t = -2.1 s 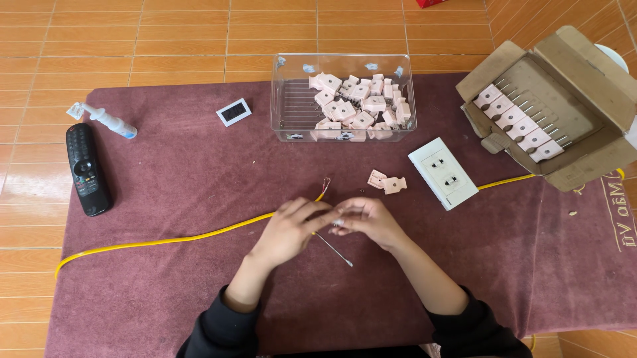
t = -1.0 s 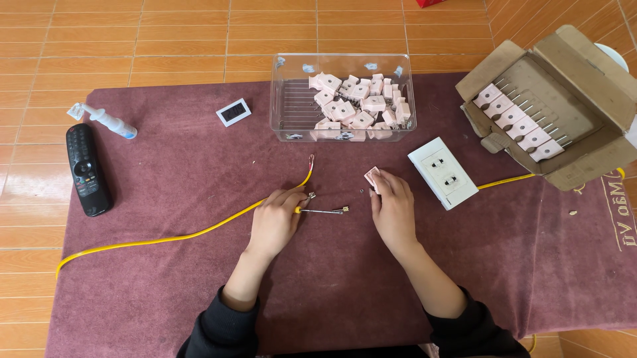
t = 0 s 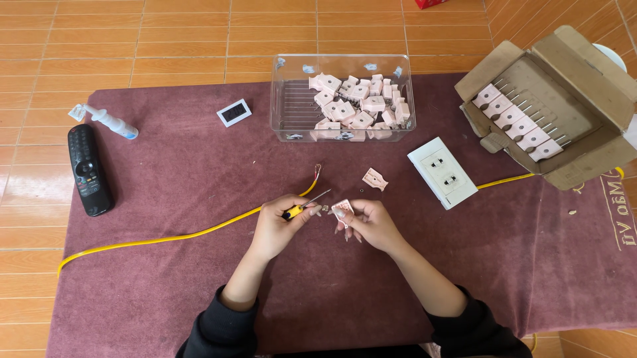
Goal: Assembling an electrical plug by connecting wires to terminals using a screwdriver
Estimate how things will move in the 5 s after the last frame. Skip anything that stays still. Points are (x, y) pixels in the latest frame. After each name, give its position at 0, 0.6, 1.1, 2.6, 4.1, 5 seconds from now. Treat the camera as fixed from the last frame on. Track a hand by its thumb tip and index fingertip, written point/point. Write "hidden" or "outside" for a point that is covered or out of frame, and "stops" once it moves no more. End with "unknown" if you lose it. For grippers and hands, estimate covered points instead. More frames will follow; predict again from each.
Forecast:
yellow-handled screwdriver: (301, 207) (311, 213) (315, 215) (322, 209) (320, 205) (317, 200)
pink plug base half: (343, 210) (338, 221) (335, 225) (365, 190) stops
metal plug pin: (323, 209) (328, 221) hidden (359, 183) stops
left hand: (315, 211)/(315, 208) (321, 221)/(322, 219) (323, 221)/(324, 220) (316, 213)/(321, 209) (316, 210)/(313, 184) (308, 201)/(316, 191)
right hand: (340, 212)/(337, 212) (335, 228)/(334, 230) (333, 225)/(337, 237) (361, 195)/(361, 204) (356, 196)/(363, 206) (358, 193)/(355, 197)

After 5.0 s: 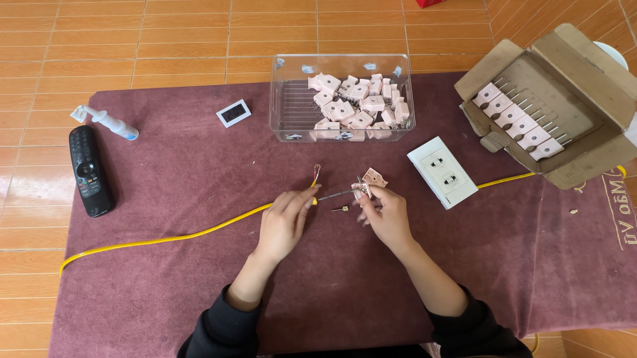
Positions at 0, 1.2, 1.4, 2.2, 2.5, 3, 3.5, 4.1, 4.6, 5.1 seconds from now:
yellow-handled screwdriver: (317, 200) (304, 227) (299, 228) (303, 239) (301, 239) (300, 238) (299, 240) (311, 193) (320, 203) (322, 211)
pink plug base half: (361, 192) (351, 202) (345, 208) (341, 225) (341, 226) (341, 232) (340, 250) (358, 197) stops
metal plug pin: (358, 182) (353, 190) (341, 195) (331, 213) (331, 214) (330, 220) hidden hidden hidden hidden
metal plug pin: (341, 209) (324, 207) (325, 205) (329, 224) (328, 226) hidden hidden hidden hidden hidden
left hand: (308, 200)/(317, 191) (321, 213)/(324, 215) (318, 211)/(327, 207) (327, 224)/(329, 222) (324, 225)/(326, 226) (325, 230)/(327, 227) (328, 239)/(331, 236) (310, 204)/(310, 186) (314, 215)/(320, 202) (315, 215)/(321, 206)
right hand: (358, 193)/(356, 196) (349, 203)/(343, 202) (345, 207)/(339, 207) (337, 217)/(339, 231) (335, 223)/(342, 237) (333, 231)/(343, 244) (334, 253)/(337, 256) (355, 197)/(352, 190) (359, 192)/(363, 184) (361, 195)/(363, 187)

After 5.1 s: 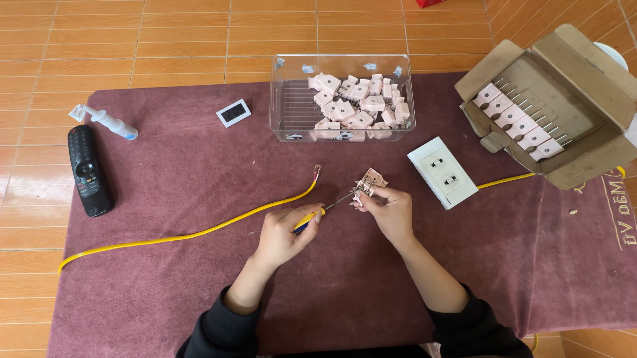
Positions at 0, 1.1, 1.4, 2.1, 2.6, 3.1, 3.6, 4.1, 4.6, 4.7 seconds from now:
yellow-handled screwdriver: (322, 211) (324, 204) (325, 204) (325, 203) (323, 203) (321, 204) (315, 198) (314, 199) (320, 195) (320, 195)
pink plug base half: (361, 195) (367, 189) (367, 188) (366, 188) (367, 189) (366, 189) (381, 181) (364, 196) (349, 217) (349, 218)
pink plug cover half: (375, 178) (375, 178) (375, 178) (375, 178) (375, 178) (375, 178) (370, 179) (349, 192) (335, 220) (333, 221)
left hand: (315, 216)/(322, 207) (321, 211)/(323, 199) (323, 213)/(323, 194) (322, 213)/(325, 196) (315, 207)/(313, 187) (313, 206)/(316, 192) (314, 204)/(314, 195) (331, 221)/(332, 198) (338, 235)/(334, 202) (337, 234)/(332, 202)
right hand: (361, 195)/(363, 187) (362, 191)/(367, 181) (362, 191)/(367, 179) (361, 190)/(366, 179) (361, 191)/(364, 180) (360, 191)/(365, 180) (374, 178)/(381, 170) (365, 189)/(360, 194) (349, 203)/(346, 217) (348, 205)/(347, 219)

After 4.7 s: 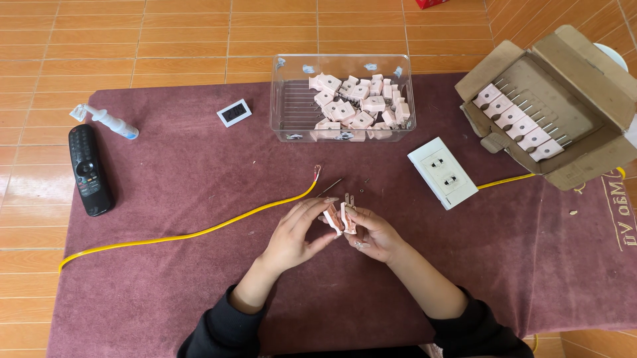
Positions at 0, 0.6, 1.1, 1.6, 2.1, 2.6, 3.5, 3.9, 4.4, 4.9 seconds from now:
yellow-handled screwdriver: (324, 190) (324, 190) (324, 190) (324, 190) (324, 190) (324, 190) (308, 191) (305, 187) (302, 199) (300, 197)
pink plug base half: (348, 218) (350, 205) (345, 209) (341, 218) (342, 238) (327, 228) (360, 185) (356, 190) (368, 179) (358, 186)
pink plug cover half: (332, 221) (330, 215) (335, 214) (337, 219) (335, 239) (327, 230) (360, 185) (356, 190) (368, 179) (358, 186)
left hand: (337, 234)/(331, 201) (329, 227)/(328, 198) (331, 226)/(336, 205) (335, 228)/(340, 212) (330, 235)/(338, 205) (334, 228)/(327, 216) (299, 206)/(307, 189) (298, 198)/(301, 186) (305, 203)/(302, 196) (299, 199)/(296, 195)
right hand: (347, 204)/(346, 219) (349, 202)/(347, 198) (335, 223)/(337, 199) (336, 223)/(336, 205) (341, 233)/(332, 238) (333, 239)/(328, 226) (358, 191)/(361, 191) (358, 190)/(352, 192) (363, 185)/(365, 180) (354, 194)/(357, 185)

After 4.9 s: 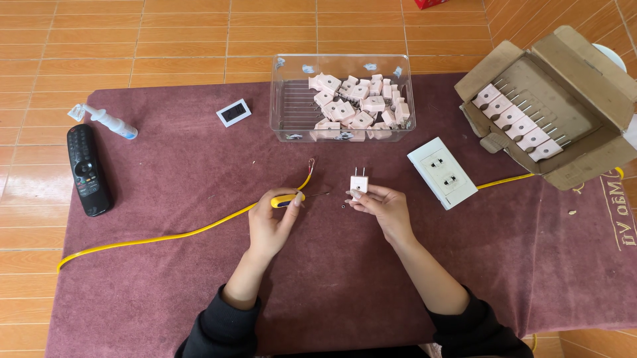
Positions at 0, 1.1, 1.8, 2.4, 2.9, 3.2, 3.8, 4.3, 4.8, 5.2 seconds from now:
yellow-handled screwdriver: (301, 197) (310, 200) (303, 200) (312, 204) (304, 198) (301, 196) (304, 189) (320, 213) (326, 206) (325, 204)
pink plug base half: (358, 186) (349, 192) (367, 186) (365, 185) (349, 198) (351, 198) (358, 186) (358, 186) (363, 183) (364, 183)
pink plug cover half: (358, 186) (349, 192) (367, 186) (365, 185) (349, 198) (351, 198) (358, 186) (358, 186) (361, 183) (362, 183)
left hand: (299, 199)/(297, 194) (303, 203)/(303, 196) (298, 199)/(299, 195) (308, 203)/(309, 198) (297, 195)/(300, 191) (291, 192)/(295, 189) (301, 199)/(295, 186) (315, 219)/(318, 212) (319, 218)/(322, 212) (322, 215)/(327, 201)
right hand: (354, 193)/(358, 185) (351, 201)/(349, 195) (366, 184)/(361, 184) (362, 186)/(362, 184) (351, 202)/(345, 199) (353, 200)/(346, 199) (356, 195)/(355, 187) (356, 196)/(359, 188) (356, 195)/(364, 184) (360, 194)/(368, 182)

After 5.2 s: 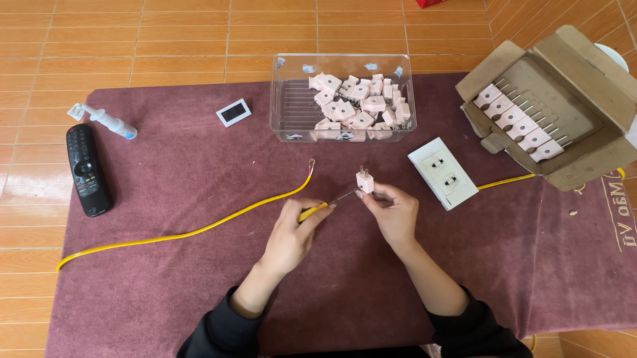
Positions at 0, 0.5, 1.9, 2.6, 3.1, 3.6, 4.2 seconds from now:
left hand: (323, 215)/(328, 201) (317, 208)/(300, 176) (312, 202)/(314, 185) (324, 214)/(334, 206) (322, 214)/(328, 202) (316, 206)/(319, 195) (326, 217)/(330, 208)

